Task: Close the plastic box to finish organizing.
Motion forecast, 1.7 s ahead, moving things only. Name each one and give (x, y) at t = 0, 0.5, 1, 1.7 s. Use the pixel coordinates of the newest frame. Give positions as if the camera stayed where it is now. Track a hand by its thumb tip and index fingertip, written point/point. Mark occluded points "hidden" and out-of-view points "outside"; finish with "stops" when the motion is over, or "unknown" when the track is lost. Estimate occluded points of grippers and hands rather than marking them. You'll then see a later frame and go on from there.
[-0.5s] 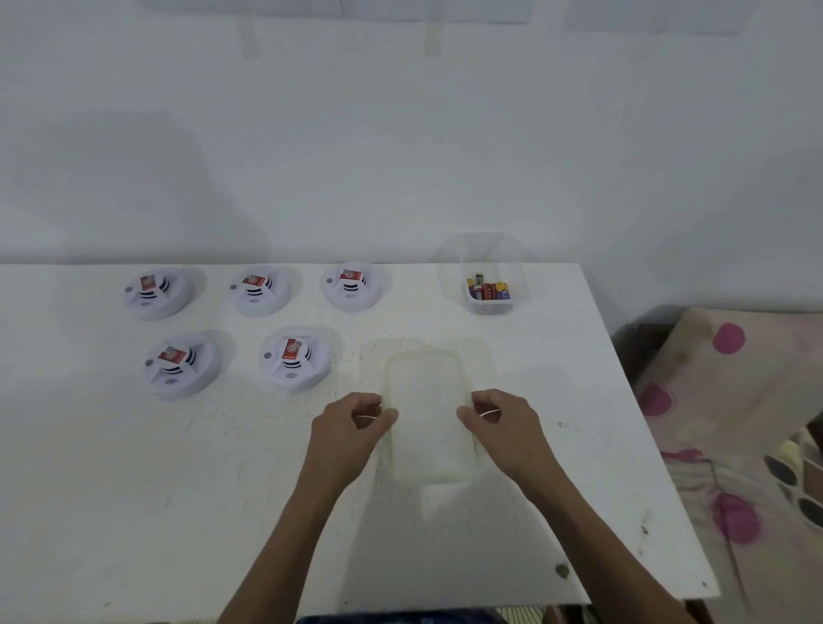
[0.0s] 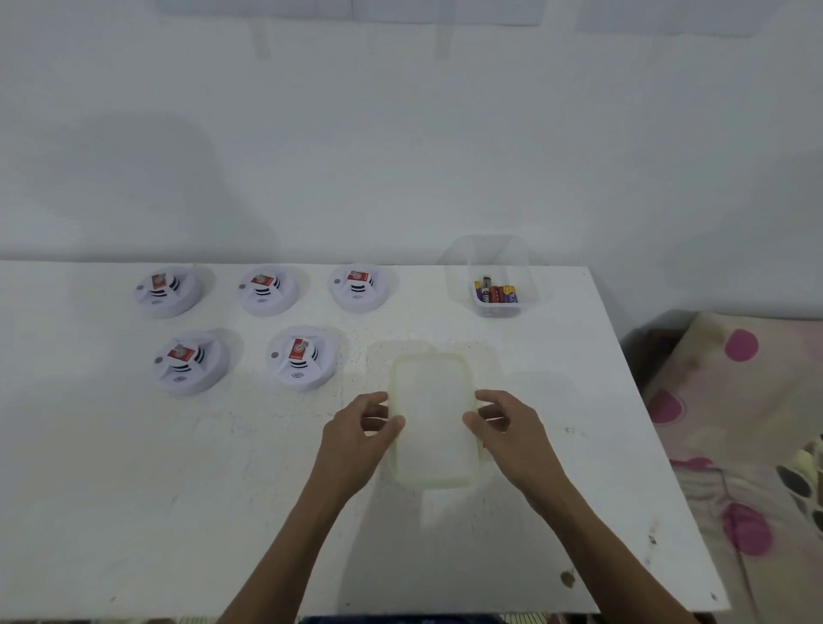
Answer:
translucent plastic box with lid: (432, 419) (433, 402) (434, 300) (435, 268)
left hand: (401, 415)/(389, 391) (427, 473)/(409, 378) (429, 343)/(420, 298) (428, 304)/(419, 263)
right hand: (469, 411)/(469, 394) (454, 476)/(453, 396) (452, 348)/(456, 313) (447, 306)/(454, 277)

